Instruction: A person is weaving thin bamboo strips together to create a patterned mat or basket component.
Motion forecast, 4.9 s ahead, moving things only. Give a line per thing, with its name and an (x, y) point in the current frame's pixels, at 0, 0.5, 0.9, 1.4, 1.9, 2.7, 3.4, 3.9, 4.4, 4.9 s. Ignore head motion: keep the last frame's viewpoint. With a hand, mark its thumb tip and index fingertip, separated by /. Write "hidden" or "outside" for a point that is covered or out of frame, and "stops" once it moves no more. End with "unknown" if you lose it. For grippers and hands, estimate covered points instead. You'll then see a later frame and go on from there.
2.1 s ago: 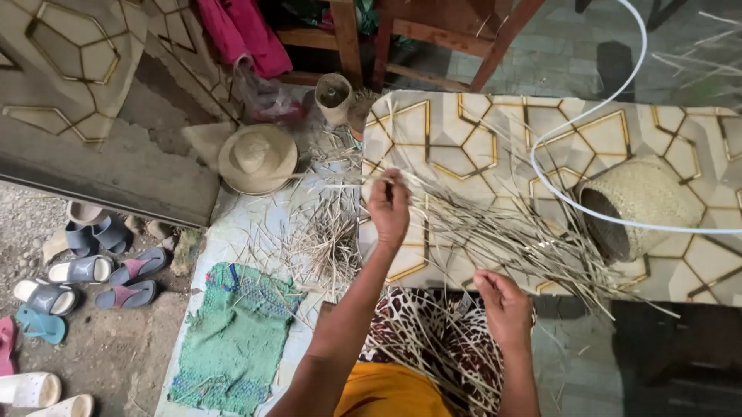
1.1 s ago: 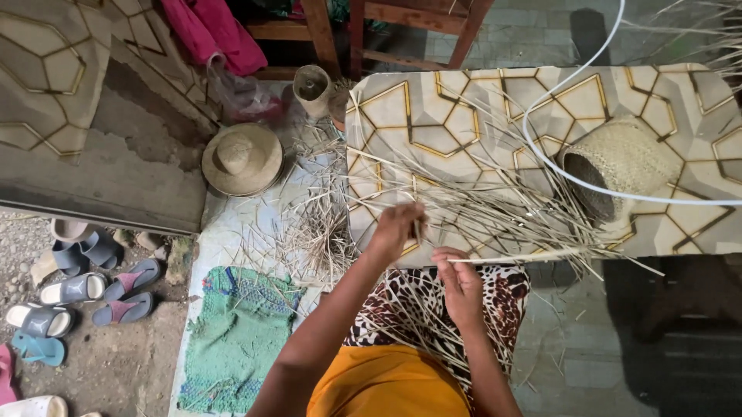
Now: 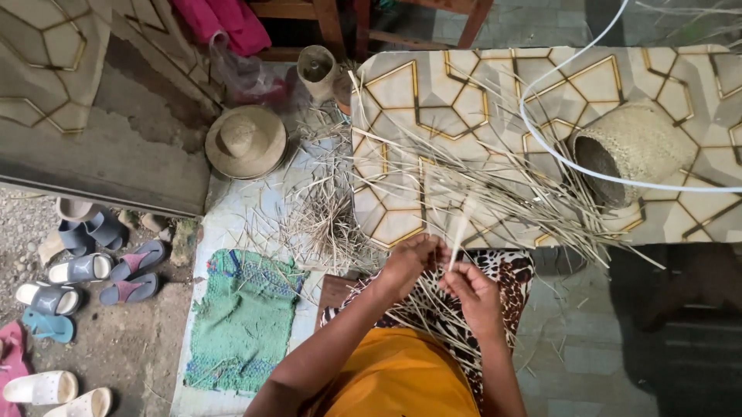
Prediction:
pale bamboo strip: (460, 232) (432, 255) (441, 274) (451, 299) (447, 309) (461, 326) hidden hidden hidden hidden
thin bamboo strip: hidden hidden hidden hidden hidden hidden (476, 174) (491, 171) (470, 203) (460, 215)
left hand: (432, 240)/(442, 247) (423, 220)/(433, 225) (423, 220)/(433, 224) (414, 228)/(420, 237) (398, 257)/(406, 258) (394, 182)/(397, 182) (445, 143)/(447, 147) (457, 135)/(459, 137) (452, 199)/(458, 202) (412, 231)/(417, 240)
right hand: (447, 278)/(442, 272) (441, 319)/(436, 308) (477, 350)/(467, 356) (502, 364)/(498, 362) (509, 370)/(507, 381) (508, 376)/(517, 382) unknown

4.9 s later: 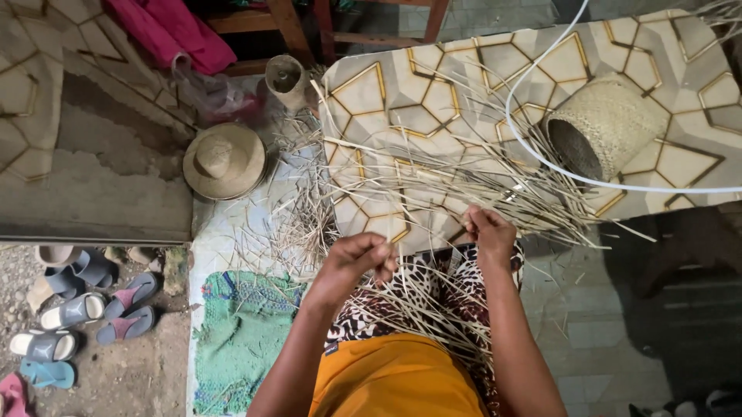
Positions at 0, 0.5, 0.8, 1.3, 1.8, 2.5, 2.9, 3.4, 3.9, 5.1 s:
thin bamboo strip: (435, 222) (452, 238) (450, 241) (456, 248) (432, 262) (428, 289) (430, 308) (442, 330) hidden hidden
left hand: (384, 250)/(391, 258) (435, 259)/(437, 261) (435, 268)/(438, 267) (437, 288)/(440, 288) (439, 248)/(426, 268) (384, 254)/(386, 259) (391, 284)/(395, 282) (303, 237)/(314, 244) (281, 173)/(286, 174) (339, 133)/(344, 136)
right hand: (473, 209)/(470, 214) (449, 245)/(449, 242) (444, 247)/(445, 242) (455, 247)/(454, 243) (435, 277)/(433, 278) (482, 319)/(472, 322) (492, 332)/(482, 330) (496, 365)/(494, 354) (497, 373)/(498, 377) (478, 191)/(472, 175)

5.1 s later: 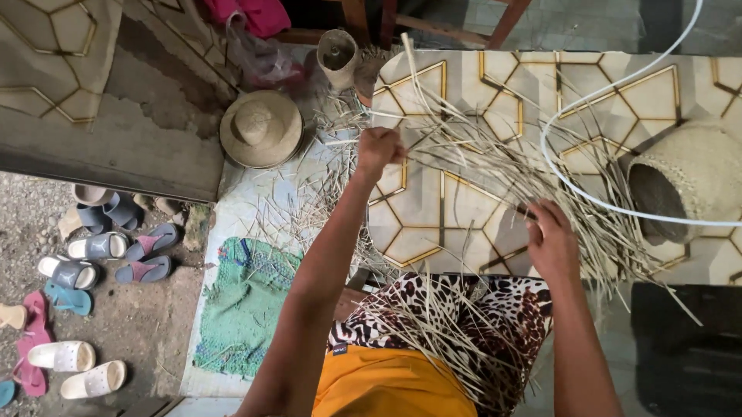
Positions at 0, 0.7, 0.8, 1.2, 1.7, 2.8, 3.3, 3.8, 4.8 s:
narrow bamboo strip: hidden hidden (459, 133) (491, 156) (426, 156) (409, 231) (480, 194) (532, 188) hidden
wide pale bamboo strip: hidden hidden hidden hidden hidden hidden (449, 133) (451, 112) (464, 56)
left hand: (396, 132)/(401, 137) (426, 92)/(423, 95) (424, 89)/(425, 90) (437, 151)/(440, 145) (363, 166)/(366, 161) (365, 193)/(369, 195) (362, 119)/(365, 116) (440, 135)/(460, 124) (373, 107)/(380, 78)
right hand: (534, 224)/(532, 206) (531, 239)/(531, 232) (523, 223)/(526, 216) (446, 156)/(446, 146) (462, 171)/(455, 163) (441, 268)/(433, 276) (566, 230)/(564, 227) (604, 221)/(607, 215) (549, 217)/(565, 203)

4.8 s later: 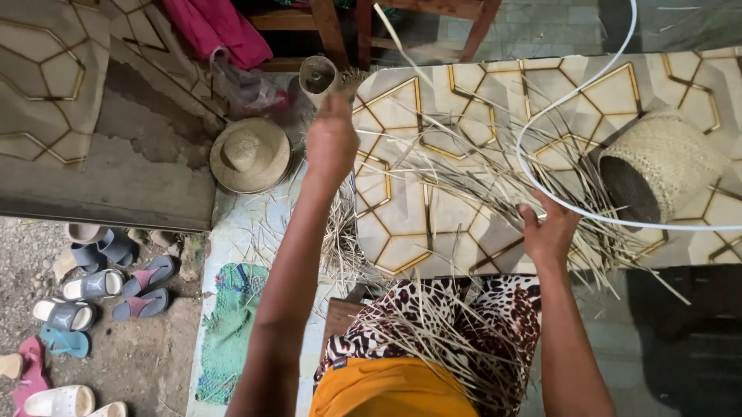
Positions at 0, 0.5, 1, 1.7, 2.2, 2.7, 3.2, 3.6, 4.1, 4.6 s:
wide pale bamboo strip: (415, 72) (375, 240) (419, 231) (400, 260) (429, 285) (424, 294) (428, 299) (441, 313) (434, 306) (446, 326)
left hand: (342, 124)/(345, 97) (307, 207)/(307, 199) (413, 282)/(414, 275) (367, 277)/(367, 263) (433, 284)/(447, 304) (413, 247)/(422, 263) (406, 241)/(414, 259) (417, 246)/(424, 262) (396, 229)/(406, 244) (360, 193)/(364, 211)
right hand: (521, 212)/(534, 198) (460, 258)/(461, 246) (416, 252)/(414, 251) (436, 272)/(427, 274) (438, 291)/(430, 303) (467, 354)/(461, 347) (471, 374)/(473, 361) (484, 397)/(485, 384) (476, 385)/(470, 375) (477, 395)/(478, 383)

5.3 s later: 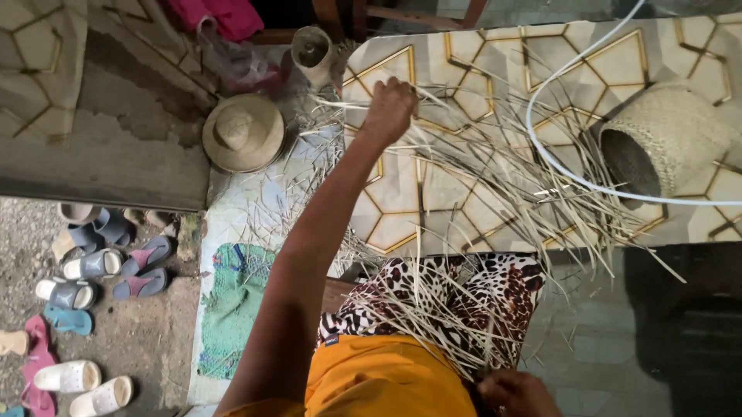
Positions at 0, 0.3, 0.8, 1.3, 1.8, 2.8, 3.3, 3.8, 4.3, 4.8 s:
split bamboo strip: hidden hidden hidden hidden hidden hidden hidden hidden (477, 363) (450, 317)
loose bunch of bamboo strips: (536, 174) (536, 174) (540, 157) (550, 166) stops
left hand: (394, 106)/(407, 114) (390, 86)/(403, 89) (420, 99)/(423, 104) (459, 166)/(464, 145) (462, 327)/(480, 330) (474, 384)/(473, 386) (459, 378)/(481, 374) (453, 382)/(452, 380) (471, 384)/(460, 394) (454, 360)/(460, 360)
right hand: (481, 386)/(483, 393) (519, 274)/(512, 267) (530, 193)/(520, 187) (570, 315)/(575, 307) (538, 388)/(535, 381) (530, 394)/(528, 387) (523, 360)/(525, 354) (486, 386)/(491, 376) (490, 382)/(490, 379) (481, 347)/(481, 329)

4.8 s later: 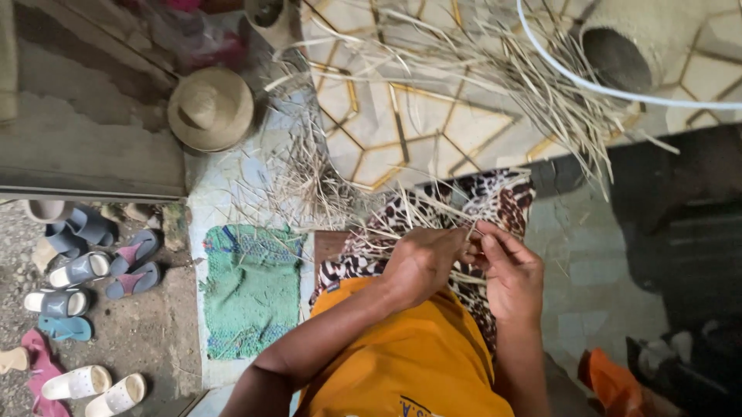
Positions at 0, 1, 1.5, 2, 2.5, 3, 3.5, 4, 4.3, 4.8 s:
split bamboo strip: (452, 213) (437, 151) (462, 164) (455, 199) (451, 203) (452, 201) (435, 188) (406, 174) (381, 170) (389, 169)
long bamboo strip: hidden hidden hidden hidden hidden (521, 268) (630, 333) (501, 133) (534, 188) (445, 152)
left hand: (462, 246)/(468, 247) (405, 187)/(417, 178) (405, 185)/(408, 194) (426, 187)/(428, 197) (423, 206)/(423, 220) (422, 203)/(414, 219) (412, 185)/(419, 183) (396, 183)/(398, 173) (396, 195)/(399, 186) (397, 186)/(401, 191)
right hand: (487, 240)/(484, 225) (421, 183)/(419, 180) (537, 188)/(542, 177) (518, 234)/(518, 231) (530, 259)/(529, 263) (542, 289)/(532, 296) (732, 284)/(705, 262) (437, 179)/(436, 168) (415, 195)/(414, 186) (410, 185)/(411, 186)

